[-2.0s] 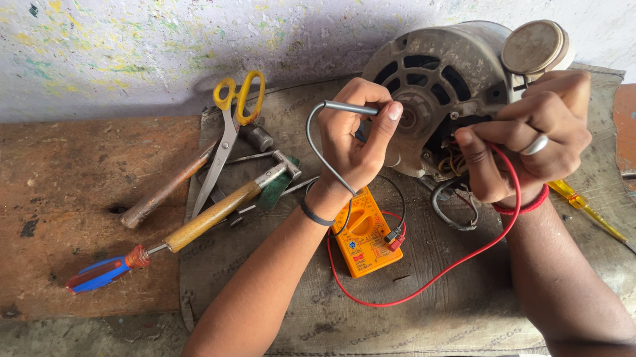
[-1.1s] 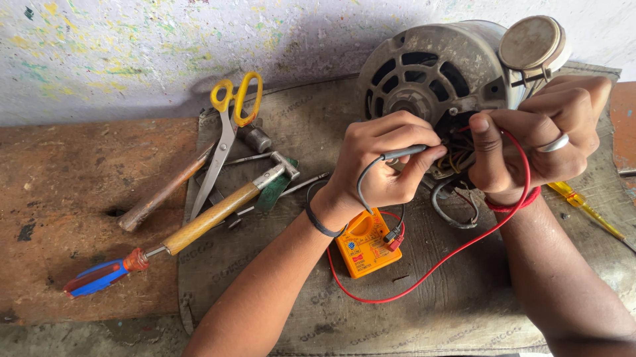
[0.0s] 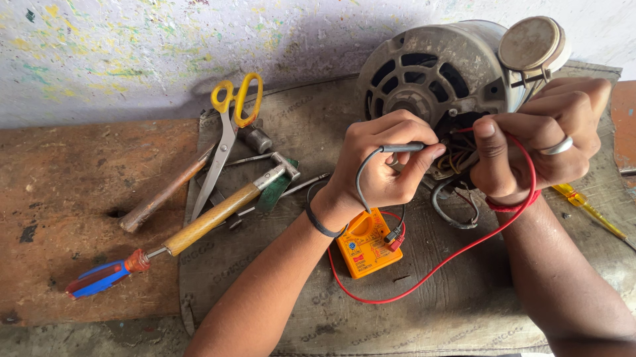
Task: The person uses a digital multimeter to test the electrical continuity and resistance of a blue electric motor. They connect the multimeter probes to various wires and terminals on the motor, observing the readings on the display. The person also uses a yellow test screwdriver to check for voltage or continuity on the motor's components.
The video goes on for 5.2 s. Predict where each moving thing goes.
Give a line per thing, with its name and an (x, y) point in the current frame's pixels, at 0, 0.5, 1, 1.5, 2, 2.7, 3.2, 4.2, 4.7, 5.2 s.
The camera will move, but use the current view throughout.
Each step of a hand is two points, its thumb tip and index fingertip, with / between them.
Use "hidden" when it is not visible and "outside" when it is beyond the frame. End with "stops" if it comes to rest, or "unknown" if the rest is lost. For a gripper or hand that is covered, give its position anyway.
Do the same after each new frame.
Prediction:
blue electric motor: (449, 87) (452, 87) (451, 90) (449, 103) (445, 111) (435, 113) (435, 113) (427, 113) stops
black multimeter probe: (405, 148) (336, 96) (329, 110) (323, 105) (314, 101) (299, 100) (283, 93) (290, 95) (290, 95) (288, 100)
red multimeter lead wire: (494, 232) (499, 229) (490, 230) (487, 261) (484, 267) (497, 290) (483, 156) (481, 168) (481, 168) (475, 169)
left hand: (441, 146)/(434, 149) (357, 81)/(365, 85) (345, 88)/(357, 88) (348, 84)/(357, 102) (333, 79)/(347, 96) (315, 79)/(330, 94) (286, 71)/(304, 86) (301, 74)/(316, 92) (301, 73)/(314, 92) (299, 79)/(315, 93)
right hand: (477, 123)/(496, 119) (491, 121)/(507, 120) (499, 102)/(505, 119) (450, 163)/(462, 172) (447, 164)/(459, 176) (436, 199)/(453, 205) outside/(560, 5) (525, 40)/(510, 56) (519, 54)/(520, 54) (518, 50)/(512, 54)

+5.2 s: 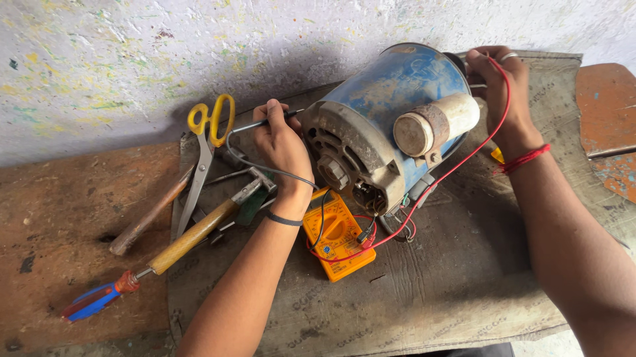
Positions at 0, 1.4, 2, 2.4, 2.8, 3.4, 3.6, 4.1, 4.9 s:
blue electric motor: (391, 125) (390, 123) (403, 124) (397, 119) (351, 113) (348, 120) stops
black multimeter probe: (263, 122) (268, 115) (333, 175) (318, 174) (233, 123) (264, 201) (457, 219) (447, 207) (286, 183)
red multimeter lead wire: (452, 170) (452, 195) (438, 197) (426, 204) (398, 211) (400, 196) (496, 117) (466, 160) (341, 153)
left hand: (271, 102)/(288, 113) (291, 90)/(288, 83) (346, 131)/(348, 99) (325, 122)/(330, 93) (243, 76)/(256, 61) (295, 121)/(281, 107) (500, 176)/(473, 158) (472, 182)/(447, 173) (303, 130)/(285, 128)
right hand: (474, 55)/(471, 59) (471, 69)/(470, 83) (472, 63)/(477, 75) (455, 81)/(465, 93) (408, 99)/(430, 117) (518, 68)/(494, 86) (521, 63)/(492, 102) (563, 66)/(508, 106) (381, 128)/(390, 121)

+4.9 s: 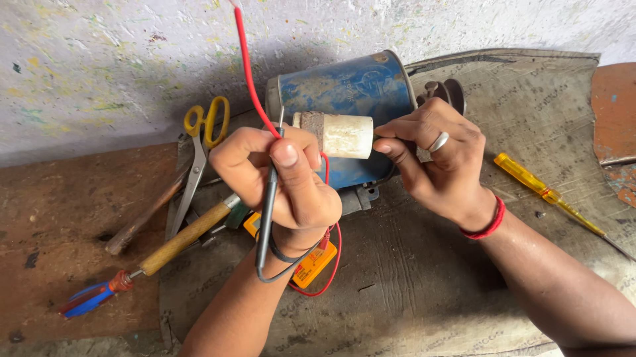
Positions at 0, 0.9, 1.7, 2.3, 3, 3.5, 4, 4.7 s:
black multimeter probe: (269, 198) (231, 155) (229, 135) (228, 125) (237, 125) (238, 124) (239, 124) (243, 126)
red multimeter lead wire: (327, 169) (317, 179) (296, 177) (289, 166) (298, 174) stops
yellow test screwdriver: (550, 195) (550, 195) (544, 185) (495, 164) (393, 201) (379, 217) (407, 232) (335, 234)
left hand: (285, 145)/(272, 143) (237, 98)/(271, 91) (227, 78)/(249, 89) (232, 85)/(252, 93) (240, 87)/(261, 95) (242, 87)/(262, 94) (241, 88)/(263, 95) (245, 88)/(270, 95)
right hand: (378, 141)/(385, 133) (389, 150)/(395, 138) (514, 195)/(531, 165) (576, 176)/(560, 133) (456, 211)/(464, 138) (440, 257)/(429, 197) (426, 318)/(406, 284) outside/(399, 337)

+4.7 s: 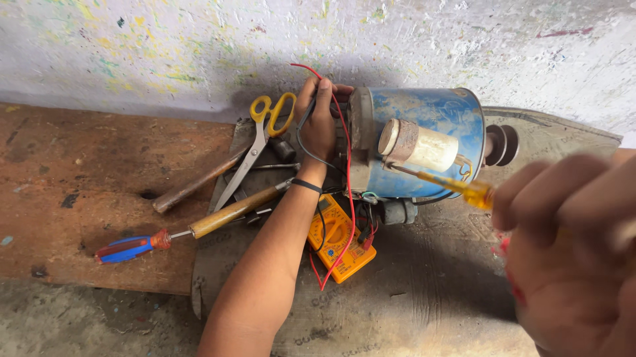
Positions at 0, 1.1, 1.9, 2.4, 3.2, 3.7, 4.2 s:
yellow test screwdriver: (482, 195) (487, 199) (489, 204) (502, 228) (493, 230) (479, 208) (486, 204)
right hand: (624, 266)/(575, 260) (623, 275)/(571, 260) (499, 246)/(554, 270) (480, 251)/(553, 299) (489, 267)/(556, 300) (483, 298)/(574, 297) (510, 237)/(557, 270)

